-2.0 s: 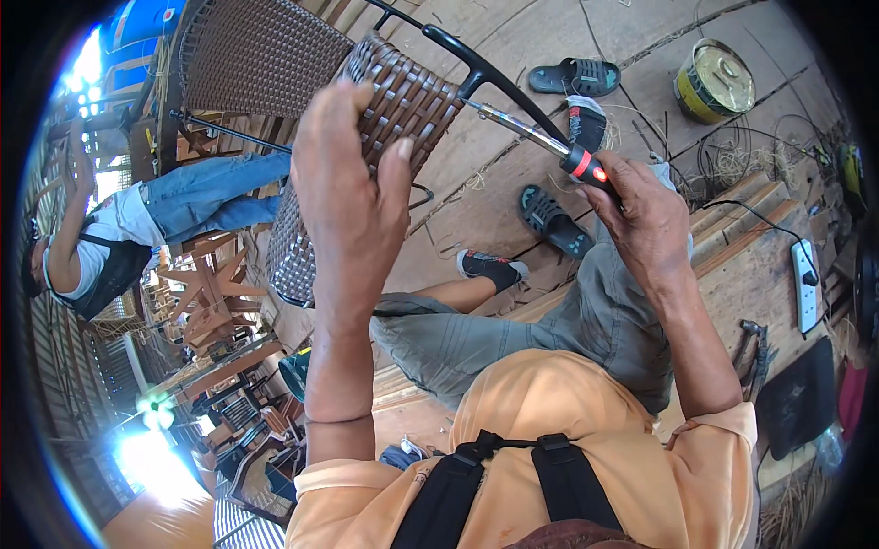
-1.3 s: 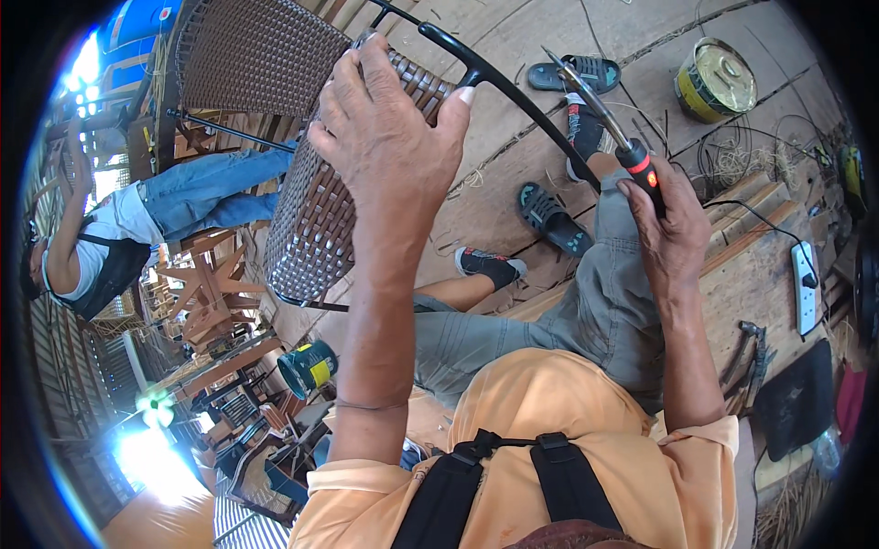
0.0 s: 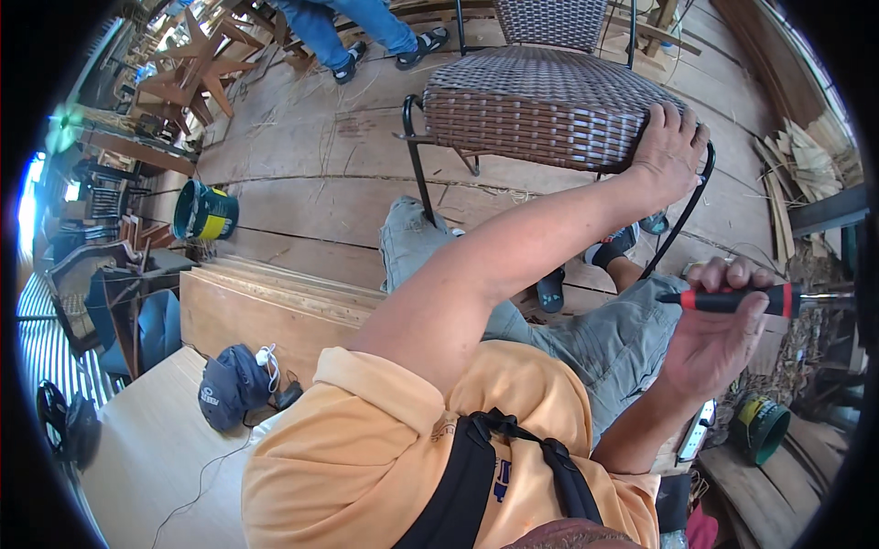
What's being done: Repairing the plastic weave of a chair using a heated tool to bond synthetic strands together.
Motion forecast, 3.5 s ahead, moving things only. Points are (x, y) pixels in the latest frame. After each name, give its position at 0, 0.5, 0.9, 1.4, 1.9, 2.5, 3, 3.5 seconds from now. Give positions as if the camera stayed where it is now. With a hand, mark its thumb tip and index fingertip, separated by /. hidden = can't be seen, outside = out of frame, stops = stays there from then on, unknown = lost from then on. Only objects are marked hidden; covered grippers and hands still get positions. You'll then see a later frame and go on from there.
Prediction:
red and black soldering iron: (783, 299) (593, 268) (514, 244) (514, 245) (515, 247) (508, 237) stops
brown woven chair with black metal frame: (549, 117) (529, 130) stops
left hand: (698, 174)/(701, 126) (522, 146)/(521, 129) (431, 153)/(430, 139) (435, 167)/(430, 162) (413, 144)/(403, 138) (488, 164)/(477, 163) (495, 166)/(474, 174) (485, 165)/(477, 173)
right hand: (763, 300)/(756, 270) (565, 254)/(564, 261) (480, 256)/(484, 268) (483, 254)/(488, 268) (481, 258)/(489, 269) (474, 251)/(487, 262) stops

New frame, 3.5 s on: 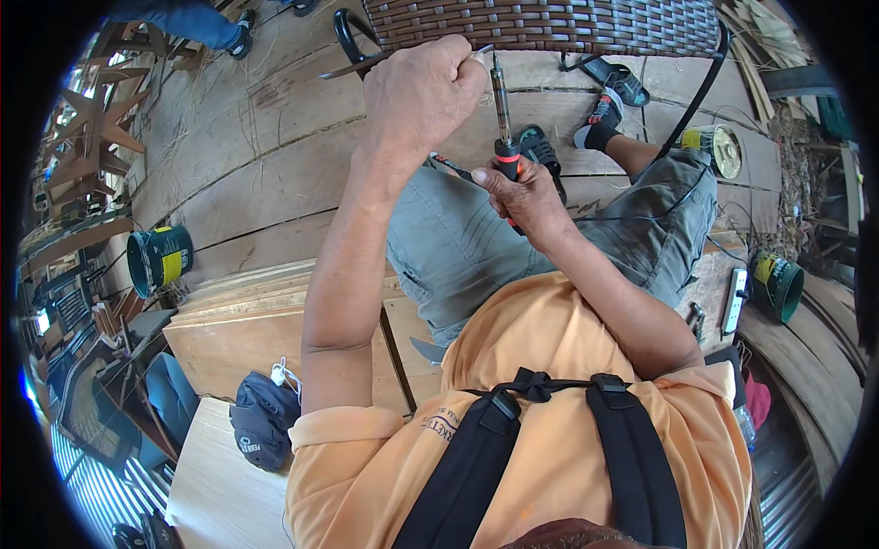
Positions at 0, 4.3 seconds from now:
right hand: (472, 175)/(486, 181) (478, 192)/(489, 200)

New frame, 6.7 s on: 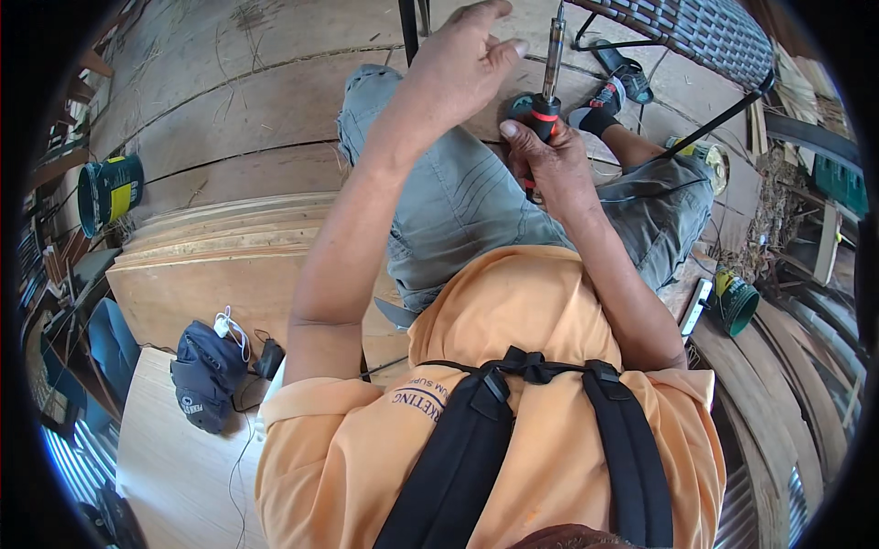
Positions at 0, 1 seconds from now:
red and black soldering iron: (547, 102) (614, 124)
left hand: (530, 38)/(512, 15) outside/(545, 16)
right hand: (500, 125)/(511, 143) (561, 138)/(563, 141)

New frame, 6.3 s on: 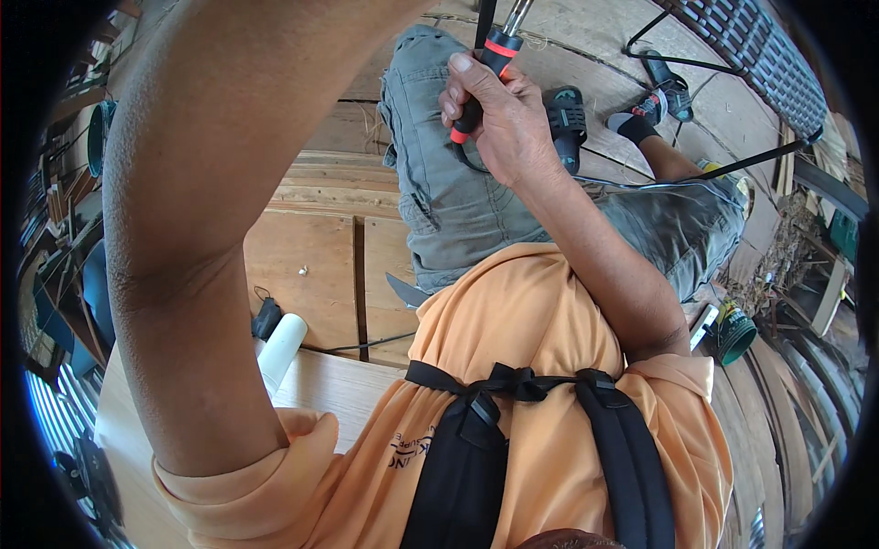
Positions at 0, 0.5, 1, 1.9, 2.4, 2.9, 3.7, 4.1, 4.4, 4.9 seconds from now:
red and black soldering iron: (503, 41) (503, 40) (516, 94) (526, 61) (523, 60) (524, 62) (520, 61) (523, 59) (629, 108) (690, 156)
right hand: (458, 60)/(458, 76) (459, 58)/(458, 77) (472, 121)/(474, 129) (482, 83)/(487, 106) (478, 83)/(488, 108) (477, 85)/(487, 108) (476, 81)/(481, 100) (469, 90)/(477, 106) (574, 120)/(573, 132) (652, 154)/(647, 158)

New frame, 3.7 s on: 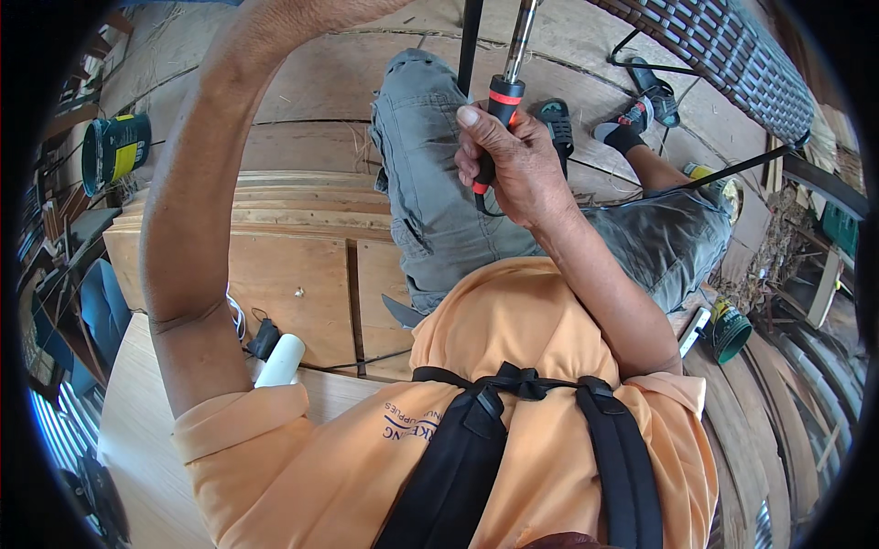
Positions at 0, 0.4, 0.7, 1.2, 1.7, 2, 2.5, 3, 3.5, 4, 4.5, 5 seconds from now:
red and black soldering iron: (507, 86) (510, 84) (614, 132) (675, 174) (668, 172) (688, 171) (670, 141) (823, 124) hidden hidden outside hidden
brown woven chair with black metal frame: (714, 52) (714, 52) (714, 52) (714, 52) (684, 18) (675, 2) (677, 5) outside outside outside outside outside
right hand: (464, 109)/(469, 126) (458, 118)/(466, 133) (560, 147)/(560, 156) (637, 174)/(633, 177) (633, 172)/(627, 176) (655, 168)/(646, 175) (637, 161)/(636, 154) unknown

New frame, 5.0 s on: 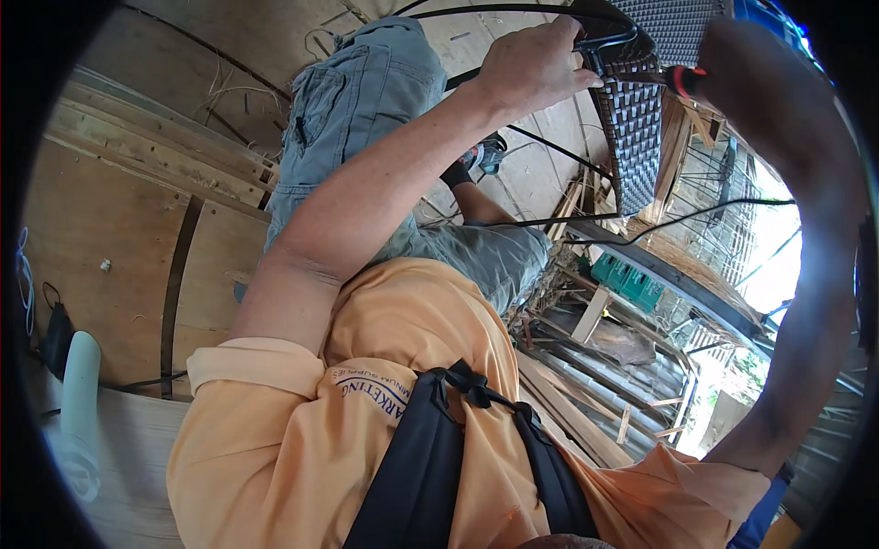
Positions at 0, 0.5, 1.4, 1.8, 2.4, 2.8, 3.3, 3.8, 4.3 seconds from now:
red and black soldering iron: (676, 80) (718, 361) (542, 216) (541, 218) (537, 214) (540, 209) (540, 201) (538, 195) (536, 192)
brown woven chair with black metal frame: (632, 124) (626, 128) (642, 179) (633, 166) (645, 198) (640, 181) (641, 187) (640, 191) hidden
left hand: (595, 83)/(573, 40) (580, 71)/(542, 60) (604, 152)/(646, 136) (591, 170)/(642, 154) (614, 207)/(656, 192) (610, 173)/(648, 165) (608, 178)/(651, 172) (607, 181)/(653, 177) unknown
right hand: (779, 172)/(781, 159) (712, 376)/(716, 368) (538, 231)/(521, 230) (537, 230)/(520, 233) (535, 225)/(515, 222) (538, 223)/(518, 219) (536, 216)/(520, 206) (531, 208)/(523, 195) (529, 204)/(524, 191)

